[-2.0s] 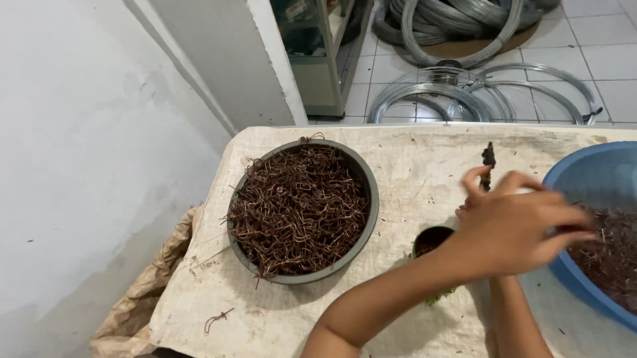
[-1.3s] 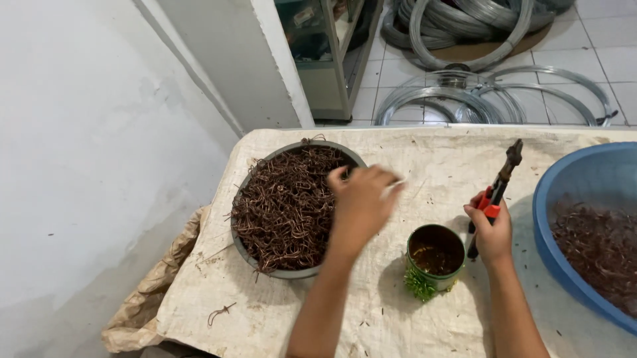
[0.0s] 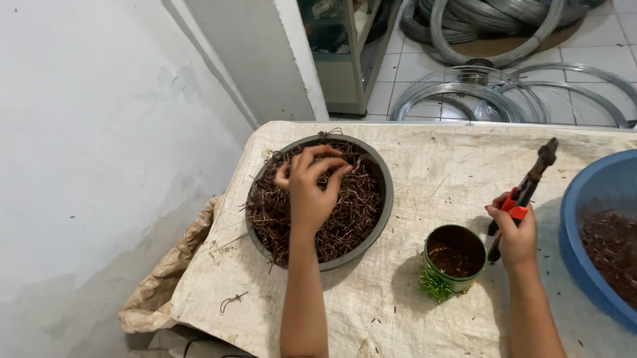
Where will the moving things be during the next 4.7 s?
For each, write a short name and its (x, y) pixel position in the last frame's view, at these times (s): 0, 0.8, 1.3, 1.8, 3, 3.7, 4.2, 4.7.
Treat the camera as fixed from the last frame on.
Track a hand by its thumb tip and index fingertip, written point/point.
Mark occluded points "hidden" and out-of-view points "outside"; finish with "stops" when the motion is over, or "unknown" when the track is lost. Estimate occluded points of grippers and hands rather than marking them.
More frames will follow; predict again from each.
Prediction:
red-handled wire cutters: (525, 194) (527, 193) (527, 190) (528, 192) (528, 193) (526, 195) (514, 195) (504, 212)
looped copper wire piece: (354, 165) (426, 152) (435, 171) (448, 170) (441, 186) (442, 174) (434, 172) (440, 179)
left hand: (351, 171)/(346, 163) (414, 154)/(410, 152) (432, 160)/(429, 167) (450, 173)/(456, 165) (450, 183)/(458, 169) (453, 175)/(444, 162) (443, 167)/(432, 161) (448, 178)/(436, 169)
right hand: (492, 208)/(500, 202) (493, 209)/(498, 202) (493, 208)/(500, 199) (494, 208)/(499, 200) (494, 209)/(500, 199) (493, 210)/(499, 201) (489, 222)/(499, 204) (494, 246)/(506, 212)

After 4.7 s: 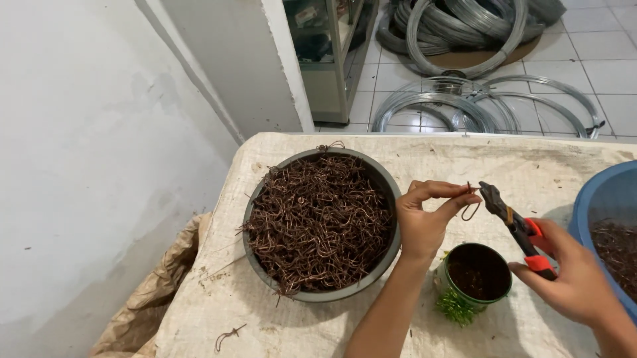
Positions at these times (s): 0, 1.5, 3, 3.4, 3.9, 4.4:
red-handled wire cutters: (519, 229) (528, 210) (519, 197) (518, 196) (513, 198) (500, 197)
looped copper wire piece: (470, 202) (492, 183) (471, 173) stops
left hand: (478, 200)/(465, 191) (494, 222)/(479, 188) (454, 204)/(468, 195) (443, 205)/(463, 197) (443, 199)/(463, 197) (439, 195)/(458, 192)
right hand: (513, 265)/(520, 229) (520, 232)/(529, 227) (511, 227)/(528, 202) (519, 230)/(530, 194) (499, 234)/(519, 191) (492, 218)/(511, 220)

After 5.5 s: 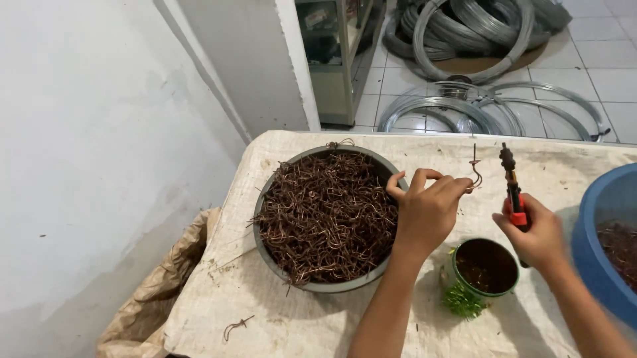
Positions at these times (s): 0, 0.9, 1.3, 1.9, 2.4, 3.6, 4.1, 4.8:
red-handled wire cutters: (514, 193) (534, 208) (544, 212) (559, 218) (562, 219) (558, 215) (543, 212) (530, 202)
twisted copper wire piece: hidden hidden hidden hidden hidden (496, 169) (480, 168) (462, 165)
left hand: (451, 192)/(469, 187) outside (616, 220)/outside (373, 217)/(361, 200) (372, 211)/(376, 208) (475, 158)/(479, 153) (460, 159)/(456, 157) (444, 164)/(445, 171)
right hand: (497, 218)/(508, 218) (504, 237)/(510, 234) (513, 221)/(521, 219) (512, 219)/(519, 216) (513, 221)/(522, 218) (510, 221)/(517, 216) (507, 227)/(518, 210) (547, 235)/(570, 190)

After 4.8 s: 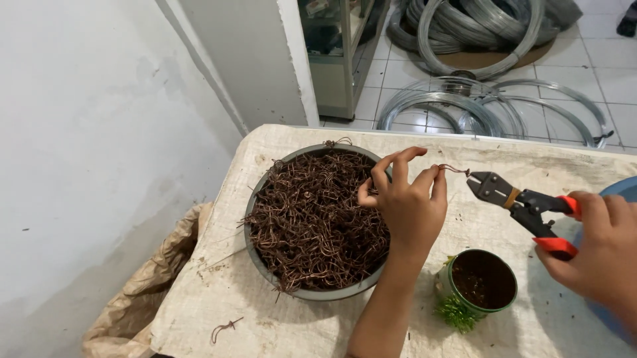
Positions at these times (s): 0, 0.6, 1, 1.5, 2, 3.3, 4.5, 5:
red-handled wire cutters: (527, 209) (527, 207) (530, 206) (541, 199) (536, 199) (552, 191) (536, 207) (547, 211)
twisted copper wire piece: (458, 170) (458, 181) (461, 187) (466, 189) (467, 187) (486, 179) hidden hidden
left hand: (439, 167)/(439, 175) (441, 181)/(444, 193) (444, 188)/(447, 197) (445, 193)/(453, 203) (445, 192)/(454, 197) (466, 172)/(462, 178) outside (455, 196)/(451, 190)
right hand: (543, 244)/(571, 198) (545, 248)/(578, 195) (562, 235)/(577, 195) (587, 220)/(586, 176) (581, 201)/(584, 188) (515, 213)/(519, 206) (500, 222)/(509, 214) (507, 221)/(514, 215)

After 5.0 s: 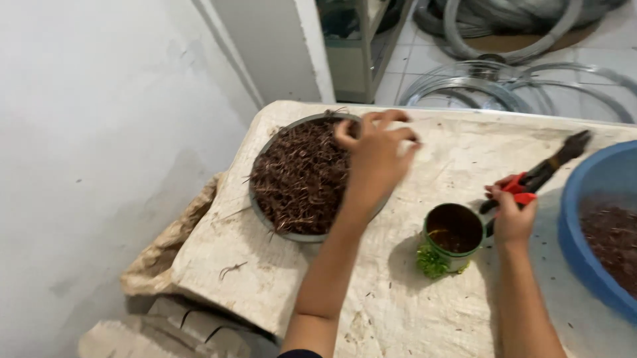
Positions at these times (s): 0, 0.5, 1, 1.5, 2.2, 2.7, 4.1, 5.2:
red-handled wire cutters: (535, 178) (535, 188) (536, 184) (538, 188) (540, 186) (544, 186) (549, 186) (551, 187)
left hand: (422, 147)/(421, 143) (342, 169)/(338, 158) (344, 176)/(342, 165) (335, 151)/(334, 146) (316, 116)/(309, 119) (302, 117)/(299, 122) (324, 135)/(316, 136) (339, 119)/(326, 120)
right hand: (496, 189)/(503, 183) (505, 189)/(512, 190) (502, 189)/(508, 188) (505, 191)/(512, 188) (503, 190)/(509, 189) (503, 191)/(510, 190) (506, 191)/(512, 190) (509, 190)/(517, 187)

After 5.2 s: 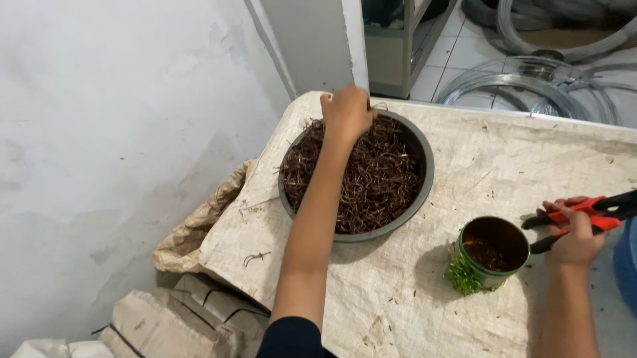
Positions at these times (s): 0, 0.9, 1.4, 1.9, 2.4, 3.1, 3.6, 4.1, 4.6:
red-handled wire cutters: (615, 208) (618, 208) (620, 209) (619, 209) (607, 202) (572, 208) (567, 216) stops
looped copper wire piece: (379, 106) (386, 107) (384, 107) (366, 96) (430, 119) (514, 164) (492, 159) stops
left hand: (379, 116)/(365, 116) (369, 118)/(377, 124) (380, 107)/(378, 108) (359, 94)/(354, 86) (409, 112)/(394, 108) (501, 156)/(492, 157) (497, 154)/(486, 158) (500, 157)/(489, 164) (499, 157)/(488, 166)
right hand: (563, 206)/(572, 204) (563, 208)/(572, 207) (565, 209)/(573, 207) (566, 210)/(573, 207) (556, 209)/(565, 203) (573, 245)/(585, 209) (575, 258)/(587, 214) (567, 244)/(584, 218) (568, 247)/(594, 237)

